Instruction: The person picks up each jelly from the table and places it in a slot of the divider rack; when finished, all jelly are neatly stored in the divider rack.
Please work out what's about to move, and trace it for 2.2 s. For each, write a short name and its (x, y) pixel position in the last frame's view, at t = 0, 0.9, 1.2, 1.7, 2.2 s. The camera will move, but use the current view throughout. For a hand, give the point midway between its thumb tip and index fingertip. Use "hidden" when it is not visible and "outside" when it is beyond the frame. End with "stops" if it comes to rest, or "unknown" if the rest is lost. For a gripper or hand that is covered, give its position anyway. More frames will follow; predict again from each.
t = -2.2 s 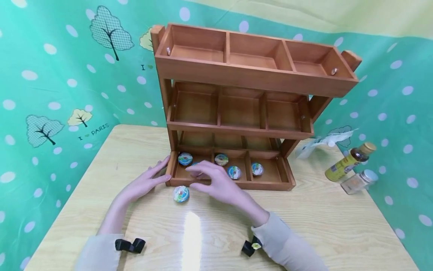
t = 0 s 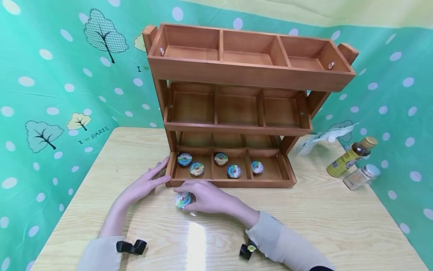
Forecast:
small jelly cup with colorful lid: (183, 200) (254, 187) (272, 171) (274, 165) (271, 166)
right hand: (174, 201) (247, 190) (266, 173) (269, 168) (266, 169)

